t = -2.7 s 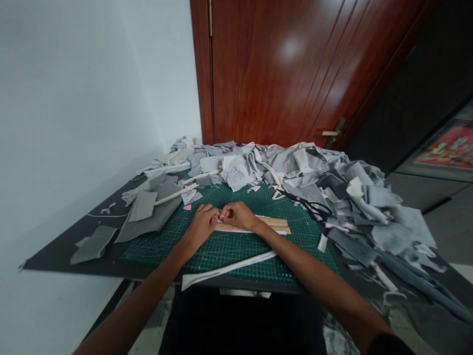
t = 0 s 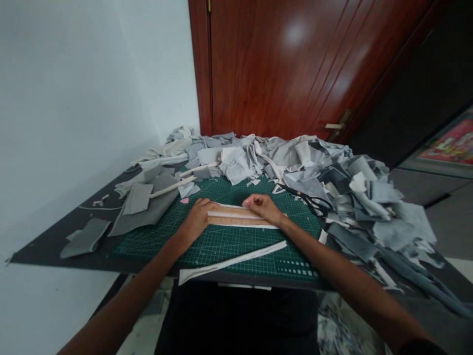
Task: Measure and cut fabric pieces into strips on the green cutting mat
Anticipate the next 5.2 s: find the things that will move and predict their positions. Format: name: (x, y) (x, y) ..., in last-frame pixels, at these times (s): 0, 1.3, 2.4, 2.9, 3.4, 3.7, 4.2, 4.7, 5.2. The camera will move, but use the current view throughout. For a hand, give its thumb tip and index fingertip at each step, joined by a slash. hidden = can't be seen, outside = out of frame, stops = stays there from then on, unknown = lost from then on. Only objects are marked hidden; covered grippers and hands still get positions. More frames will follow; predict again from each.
pink tailor's chalk: (246, 204) (204, 208) hidden (211, 190) stops
wooden ruler: (235, 210) (235, 210) hidden (228, 210) (234, 204) (234, 204) (242, 205) stops
left hand: (204, 216)/(222, 208) (233, 233)/(240, 222) (233, 234)/(241, 217) (226, 219)/(234, 219) (228, 220)/(232, 225) (222, 218)/(232, 217) (238, 206)/(244, 206) (235, 211)/(246, 211) (237, 215)/(244, 212)
right hand: (243, 205)/(244, 207) (202, 211)/(203, 213) (197, 205)/(197, 206) (253, 212)/(251, 211) (254, 211)/(252, 207) (254, 211)/(252, 208) (256, 209)/(253, 205) (262, 227)/(258, 226) (311, 201)/(308, 200)

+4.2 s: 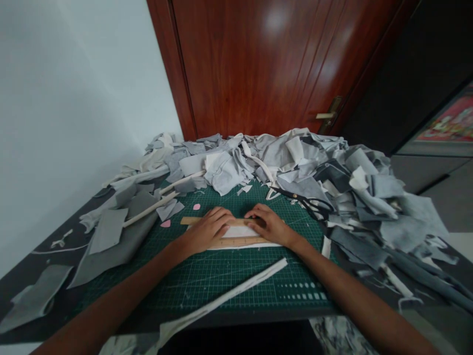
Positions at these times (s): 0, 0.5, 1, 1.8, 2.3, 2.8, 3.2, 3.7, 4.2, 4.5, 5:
black scissors: (305, 199) (305, 199) (305, 199) (314, 203) (344, 216) (342, 241) (336, 238) (326, 234) stops
left hand: (228, 225)/(236, 223) (226, 230)/(238, 228) (228, 235)/(236, 229) stops
right hand: (249, 224)/(245, 220) (259, 246)/(254, 245) (309, 206)/(306, 205) (326, 209)/(321, 210) (366, 229)/(353, 222) (362, 254)/(372, 255) (363, 245)/(362, 247) (347, 243)/(346, 243) (344, 245)/(345, 238) (345, 247)/(346, 237) (351, 247)/(347, 241)

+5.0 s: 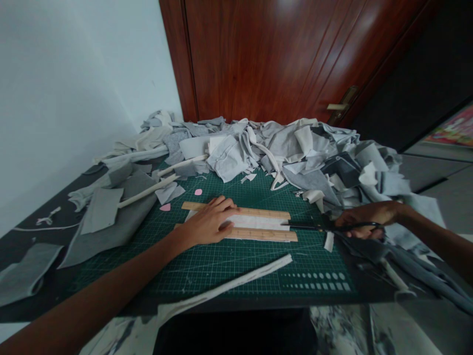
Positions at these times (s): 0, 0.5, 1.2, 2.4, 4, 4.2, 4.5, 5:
black scissors: (331, 228) (323, 227) (319, 228) (307, 226) (295, 221) (296, 223) (294, 223) (287, 221)
right hand: (357, 240)/(350, 235) (344, 236)/(339, 234) (343, 238)/(336, 235) (328, 235)/(324, 232) (316, 232)/(313, 223) (315, 233)/(314, 227) (315, 236)/(311, 230) (304, 234)/(303, 229)

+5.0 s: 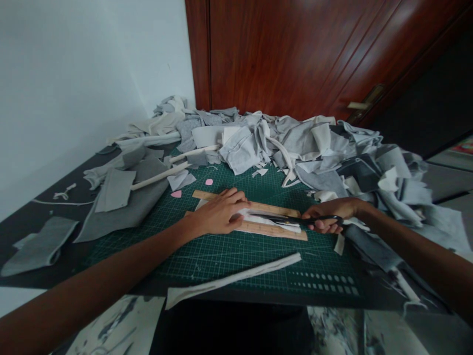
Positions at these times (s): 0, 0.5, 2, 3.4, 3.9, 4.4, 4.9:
black scissors: (297, 219) (296, 219) (289, 219) (276, 218) (267, 215) stops
left hand: (241, 217)/(250, 212) (241, 217)/(250, 211) (241, 220)/(251, 211) (239, 223)/(248, 193) (237, 228)/(247, 194) stops
right hand: (315, 233)/(313, 228) (314, 234)/(313, 226) (304, 232)/(306, 227) (295, 227)/(297, 225) (283, 226)/(288, 223) (281, 224)/(286, 221) (280, 231)/(283, 224)

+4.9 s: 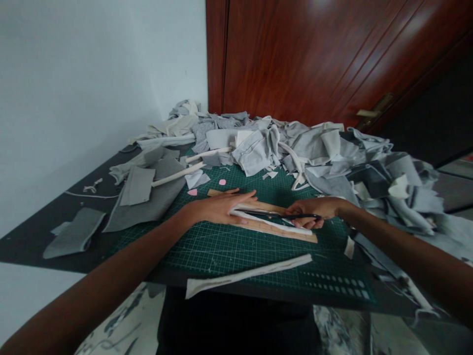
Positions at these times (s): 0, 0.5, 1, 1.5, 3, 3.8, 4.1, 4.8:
black scissors: (278, 215) (276, 214) (268, 212) (264, 212) (257, 211) (276, 213) (325, 188) (317, 177)
left hand: (250, 226)/(257, 193) (226, 220)/(239, 197) (228, 222)/(240, 199) (225, 225)/(238, 196) (225, 227)/(238, 196) unknown
right hand: (293, 230)/(295, 224) (291, 224)/(293, 225) (280, 223)/(284, 219) (278, 219)/(286, 220) (267, 215)/(277, 217) (291, 231)/(293, 223) (321, 206)/(325, 205) (318, 182)/(310, 181)

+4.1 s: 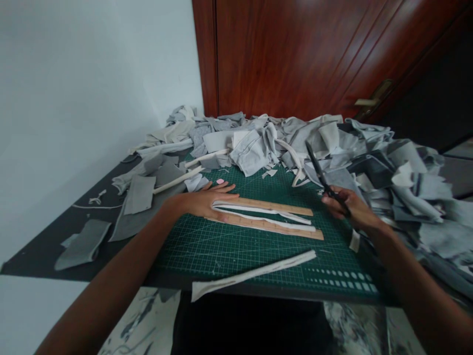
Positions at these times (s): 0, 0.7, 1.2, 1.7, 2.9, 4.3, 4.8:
wooden ruler: (259, 204) (259, 204) (258, 203) (265, 183) (288, 188) stops
wooden ruler: (262, 225) (262, 225) (262, 225) (262, 225) (262, 221) (260, 193) (264, 183)
black scissors: (324, 182) (315, 173) (326, 173) stops
white fabric piece: (263, 220) (263, 220) (263, 220) (263, 220) (261, 217) (261, 190) (265, 180)
left hand: (228, 223)/(238, 197) (232, 212)/(239, 196) (237, 201)/(240, 198) (238, 186)/(243, 176) (242, 220)/(243, 212) (229, 190)/(234, 191) (233, 179)/(237, 164)
right hand: (321, 201)/(326, 199) (317, 177)/(309, 176) (280, 212)/(276, 205) (298, 191)/(295, 188) (282, 224)/(281, 221) (296, 196)/(293, 197) (307, 190)/(300, 190)

